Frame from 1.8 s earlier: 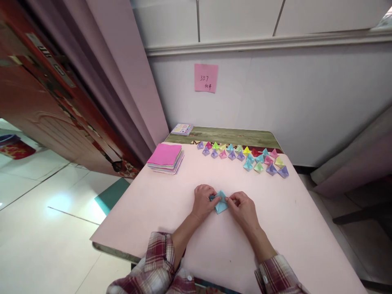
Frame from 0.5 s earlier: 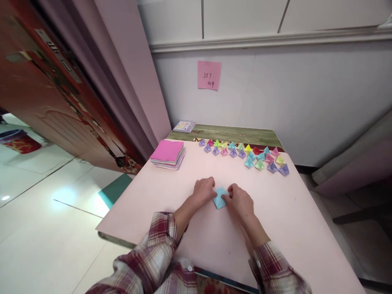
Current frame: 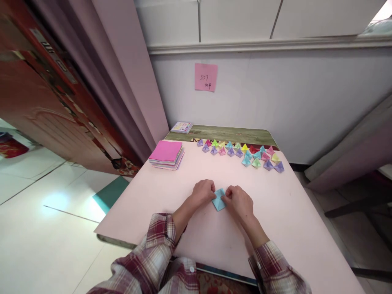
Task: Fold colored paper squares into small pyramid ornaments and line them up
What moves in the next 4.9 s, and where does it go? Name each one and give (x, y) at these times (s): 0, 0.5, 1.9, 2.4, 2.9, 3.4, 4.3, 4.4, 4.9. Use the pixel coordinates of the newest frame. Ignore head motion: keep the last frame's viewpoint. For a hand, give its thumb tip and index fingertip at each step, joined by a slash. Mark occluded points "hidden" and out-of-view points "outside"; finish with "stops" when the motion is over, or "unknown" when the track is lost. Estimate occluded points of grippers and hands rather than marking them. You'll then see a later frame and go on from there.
light blue origami paper: (219, 200) (222, 185) (212, 190) (219, 177) (219, 168) (216, 173) (222, 163) stops
left hand: (212, 197)/(214, 194) (218, 184)/(219, 185) (209, 193)/(209, 192) (208, 180)/(203, 174) (218, 164)/(217, 169) (214, 162)/(212, 169) (221, 168)/(219, 164) stops
right hand: (226, 197)/(228, 199) (228, 185)/(226, 186) (217, 193)/(216, 185) (218, 174)/(223, 176) (220, 167)/(222, 167) (218, 169)/(219, 174) (227, 163)/(225, 166) stops

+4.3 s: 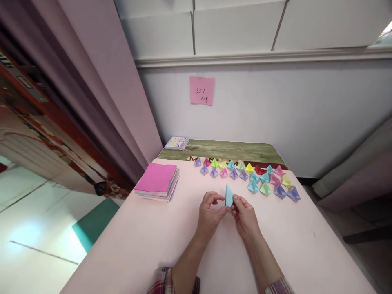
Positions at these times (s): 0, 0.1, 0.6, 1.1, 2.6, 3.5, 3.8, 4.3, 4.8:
light blue origami paper: (228, 197) (229, 196) (227, 197) (227, 198) (226, 198) (225, 207) stops
left hand: (229, 207)/(225, 201) (229, 207)/(225, 200) (227, 206)/(224, 201) (225, 205)/(221, 198) (225, 205)/(222, 199) (225, 206)/(225, 212) stops
right hand: (234, 196)/(232, 199) (234, 196)/(232, 198) (233, 197)/(231, 198) (233, 197)/(230, 199) (233, 197)/(230, 199) (228, 204)/(227, 205) (229, 205)/(229, 211) stops

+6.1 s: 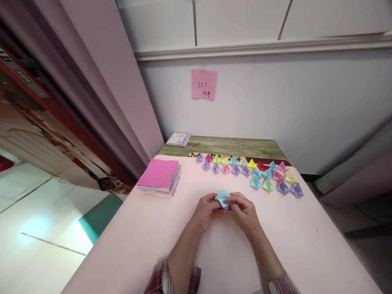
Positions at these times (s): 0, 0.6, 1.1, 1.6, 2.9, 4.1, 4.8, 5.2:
light blue origami paper: (223, 198) (224, 197) (224, 196) (224, 197) (228, 203) (230, 194) (224, 194) (226, 200)
left hand: (226, 204)/(224, 199) (226, 200)/(225, 200) (226, 199)/(222, 199) (225, 198)/(224, 196) (228, 199)/(225, 199) (228, 201)/(225, 198) (225, 196)/(225, 199) (226, 199)/(224, 206)
right hand: (231, 204)/(225, 204) (228, 201)/(229, 198) (229, 199)/(228, 194) (229, 199)/(228, 196) (231, 198)/(230, 201) (234, 194)/(233, 195) (230, 198)/(228, 198) (229, 200)/(228, 199)

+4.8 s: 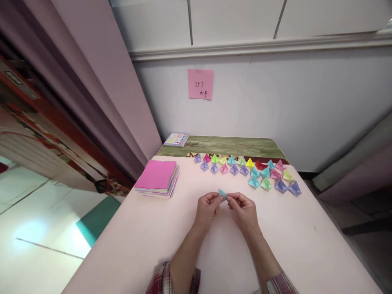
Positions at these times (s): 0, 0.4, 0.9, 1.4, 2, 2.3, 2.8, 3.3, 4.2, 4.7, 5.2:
left hand: (223, 196)/(224, 199) (224, 200)/(223, 206) (227, 203)/(220, 191) (227, 202)/(225, 203) (227, 202)/(225, 203) (226, 202)/(227, 203) (226, 201)/(228, 205) (223, 201)/(227, 204) (227, 199)/(227, 202) (229, 202)/(228, 202) (228, 201)/(221, 198)
right hand: (228, 198)/(227, 198) (227, 200)/(226, 199) (226, 201)/(227, 198) (226, 200)/(226, 195) (227, 204)/(225, 195) (229, 203)/(224, 198) (229, 202)/(224, 197) (232, 205)/(223, 201) (228, 198)/(229, 194) (226, 203)/(223, 194) (226, 201)/(223, 199)

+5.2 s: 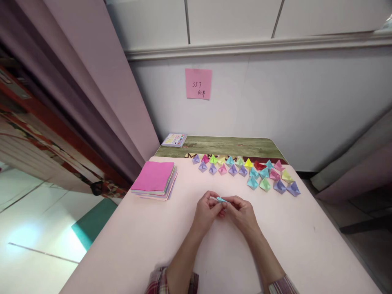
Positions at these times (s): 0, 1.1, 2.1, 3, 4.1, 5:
light blue origami paper: (221, 200) (222, 204) (217, 208) (222, 203) (223, 207) (224, 207)
left hand: (226, 203)/(220, 200) (224, 201)/(223, 206) (209, 197)/(210, 197) (212, 201)/(220, 202) (220, 206)/(219, 210) (219, 207)/(221, 211)
right hand: (224, 203)/(221, 201) (226, 202)/(225, 205) (230, 200)/(229, 202) (230, 204)/(227, 204) (234, 209)/(228, 208) (230, 206)/(231, 211)

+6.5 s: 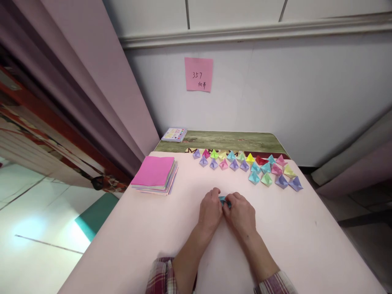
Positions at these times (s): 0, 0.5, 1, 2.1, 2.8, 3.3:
light blue origami paper: (224, 200) (225, 202) (226, 204) (240, 178) (242, 175) (242, 172)
left hand: (216, 200)/(221, 195) (218, 198)/(221, 201) (219, 200)/(223, 202) (216, 193)/(215, 200) stops
right hand: (227, 203)/(227, 205) (231, 199)/(230, 202) (231, 203)/(231, 208) (249, 177)/(247, 180) (242, 181)/(241, 177) (243, 180)/(242, 176)

